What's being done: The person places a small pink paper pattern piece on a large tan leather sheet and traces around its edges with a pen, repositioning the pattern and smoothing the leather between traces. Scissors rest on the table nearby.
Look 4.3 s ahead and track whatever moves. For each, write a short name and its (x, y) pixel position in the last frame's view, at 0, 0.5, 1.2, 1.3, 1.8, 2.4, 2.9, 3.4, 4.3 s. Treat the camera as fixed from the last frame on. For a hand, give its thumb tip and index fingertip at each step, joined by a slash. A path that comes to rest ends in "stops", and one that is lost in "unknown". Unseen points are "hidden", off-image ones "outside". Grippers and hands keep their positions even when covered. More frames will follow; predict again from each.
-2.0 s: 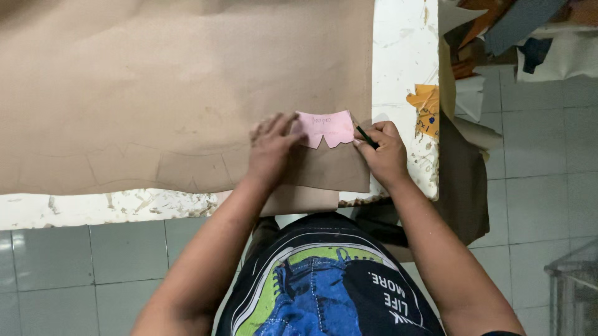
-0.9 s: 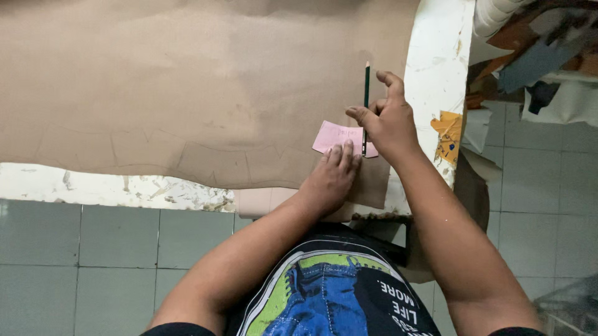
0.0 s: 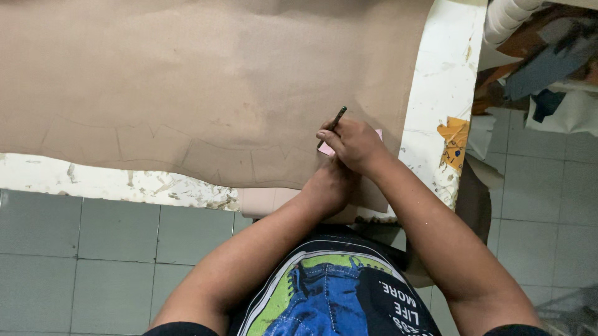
dark green pencil: (332, 127) (350, 113) (413, 156) (414, 164) (380, 163) (387, 165) (381, 159) (372, 172) (356, 168)
left hand: (349, 182)/(358, 165) (346, 184)/(355, 165) (359, 161)/(361, 159) (360, 157)/(359, 157) (362, 134)/(355, 139) (361, 131)/(356, 134) (363, 125)/(360, 142) (366, 125)/(364, 140) (364, 123)/(366, 143)
right hand: (319, 133)/(323, 132) (338, 115)/(340, 113) (400, 156)/(401, 151) (399, 164)/(401, 159) (369, 162)/(371, 158) (375, 166)/(375, 162) (368, 157)/(369, 153) (359, 172)/(361, 167) (339, 164)/(339, 160)

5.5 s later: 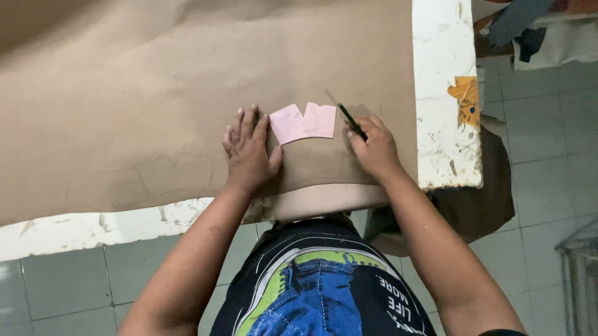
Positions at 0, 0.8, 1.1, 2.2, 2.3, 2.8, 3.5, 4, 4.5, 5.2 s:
pink paper pattern piece: (304, 124) (303, 128) (302, 128) (303, 128) (303, 128) (303, 130) (303, 131) (290, 130) (235, 137) (235, 137)
dark green pencil: (353, 123) (345, 119) (344, 119) (344, 121) (344, 120) (345, 121) (345, 121) (375, 93) (284, 133) (271, 108)
left hand: (279, 150)/(265, 116) (277, 144)/(267, 118) (281, 151)/(268, 119) (281, 151)/(268, 120) (280, 150)/(268, 120) (282, 152)/(269, 121) (284, 151)/(272, 121) (320, 161)/(319, 136) (323, 174)/(326, 156) (318, 164)/(320, 142)
right hand: (351, 134)/(350, 122) (335, 143)/(342, 110) (333, 145)/(342, 110) (340, 147)/(341, 112) (341, 146)/(340, 111) (337, 148)/(342, 113) (337, 146)/(342, 113) (359, 102)/(354, 99) (274, 142)/(279, 138) (259, 116)/(264, 113)

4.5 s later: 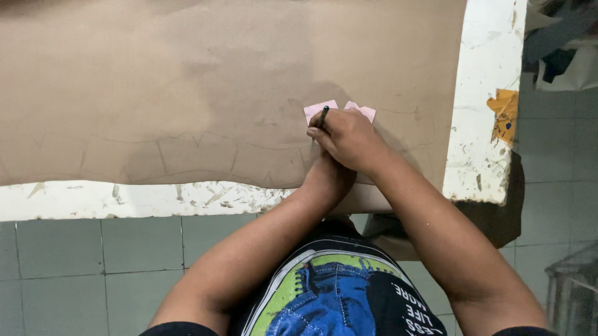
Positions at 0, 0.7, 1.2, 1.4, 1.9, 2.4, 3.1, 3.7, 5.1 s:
pink paper pattern piece: (335, 108) (335, 108) (335, 108) (335, 108) (335, 108) (335, 108) (335, 108) (335, 108) (340, 128)
dark green pencil: (320, 122) (311, 95) (352, 91) (357, 99) (374, 86) (403, 103) (401, 151) (358, 147) (405, 148)
left hand: (346, 170)/(350, 152) (344, 159)/(350, 137) (342, 157)/(342, 130) (342, 156)/(341, 130) (343, 154)/(346, 130) (341, 151)/(348, 134) (342, 144)/(354, 130) (347, 108)/(337, 128) (314, 146)/(318, 119)
right hand: (309, 131)/(313, 128) (297, 101)/(302, 98) (336, 92)/(339, 91) (341, 101)/(343, 102) (358, 89)/(360, 90) (386, 104)/(388, 105) (385, 147)/(384, 147) (341, 144)/(343, 139) (389, 158)/(390, 142)

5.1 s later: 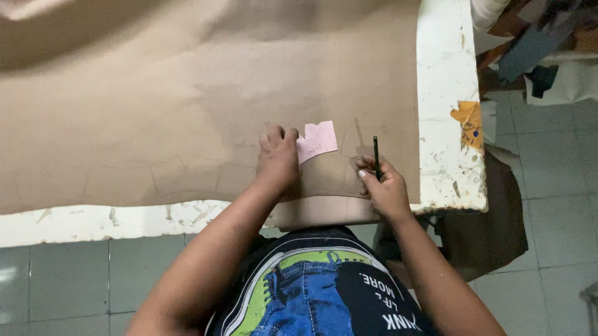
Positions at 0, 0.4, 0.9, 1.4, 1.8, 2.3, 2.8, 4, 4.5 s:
pink paper pattern piece: (309, 144) (277, 128) (223, 142) (224, 143) (219, 142) (217, 144) (218, 143) stops
dark green pencil: (377, 161) (332, 152) (295, 133) (291, 152) (278, 159) (276, 160) (275, 162) (276, 167) (286, 158)
left hand: (292, 163)/(294, 139) (270, 144)/(274, 130) (220, 150)/(216, 128) (223, 151)/(220, 129) (221, 150)/(215, 128) (205, 162)/(207, 143) (206, 161)/(206, 147) (206, 157)/(208, 149) (238, 171)/(249, 156)
right hand: (362, 171)/(364, 157) (319, 152)/(316, 147) (280, 143)/(284, 137) (286, 163)/(286, 155) (275, 165)/(277, 156) (272, 164)/(276, 156) (275, 166)/(273, 155) (277, 171)/(273, 157) (281, 166)/(280, 153)

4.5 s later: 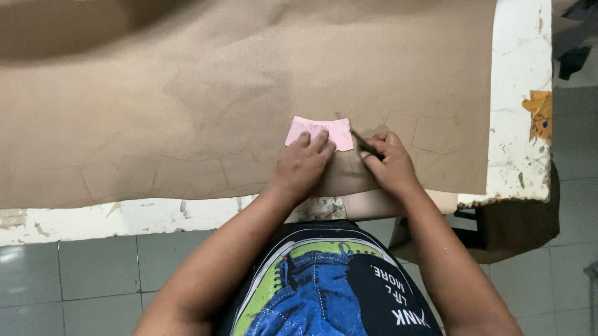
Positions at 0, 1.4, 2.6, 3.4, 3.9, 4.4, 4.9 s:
pink paper pattern piece: (320, 132) (319, 133) (323, 130) (315, 128) (276, 131) stops
dark green pencil: (368, 147) (349, 126) (352, 149) (352, 143) (299, 118) (301, 101) (344, 110)
left hand: (319, 160)/(329, 145) (295, 148)/(299, 126) (291, 150)/(297, 129) (331, 173)/(331, 145) (323, 177)/(328, 159) (324, 178)/(326, 157) (324, 181)/(326, 152)
right hand: (362, 155)/(360, 142) (351, 141)/(352, 122) (351, 154)/(351, 145) (352, 150)/(352, 142) (288, 129)/(290, 128) (289, 108)/(292, 105) (329, 116)/(334, 114)

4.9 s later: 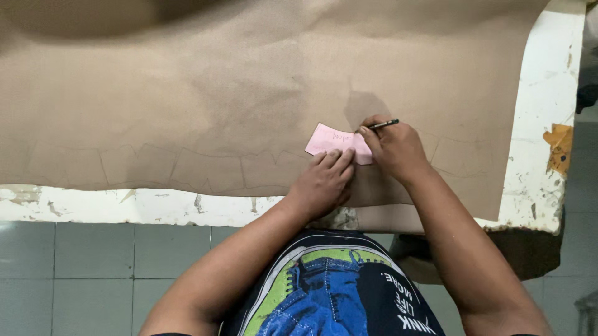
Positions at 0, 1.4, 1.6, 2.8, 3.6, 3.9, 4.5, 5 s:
pink paper pattern piece: (339, 144) (339, 144) (339, 144) (339, 144) (312, 139) (298, 213) (224, 121) (223, 109)
dark green pencil: (377, 126) (369, 169) (364, 169) (334, 163) (369, 196) (358, 200) (329, 130) (319, 144)
left hand: (346, 192)/(352, 164) (354, 127)/(350, 149) (353, 126)/(350, 149) (346, 120)/(345, 146) (308, 150)/(319, 142) (288, 215)/(297, 194) (237, 120)/(234, 109) (244, 121)/(242, 108)
right hand: (361, 130)/(365, 128) (356, 169)/(356, 166) (351, 170)/(353, 166) (317, 160)/(319, 155) (359, 200)/(355, 192) (336, 211)/(341, 202) (318, 143)/(320, 137) (312, 157)/(313, 149)

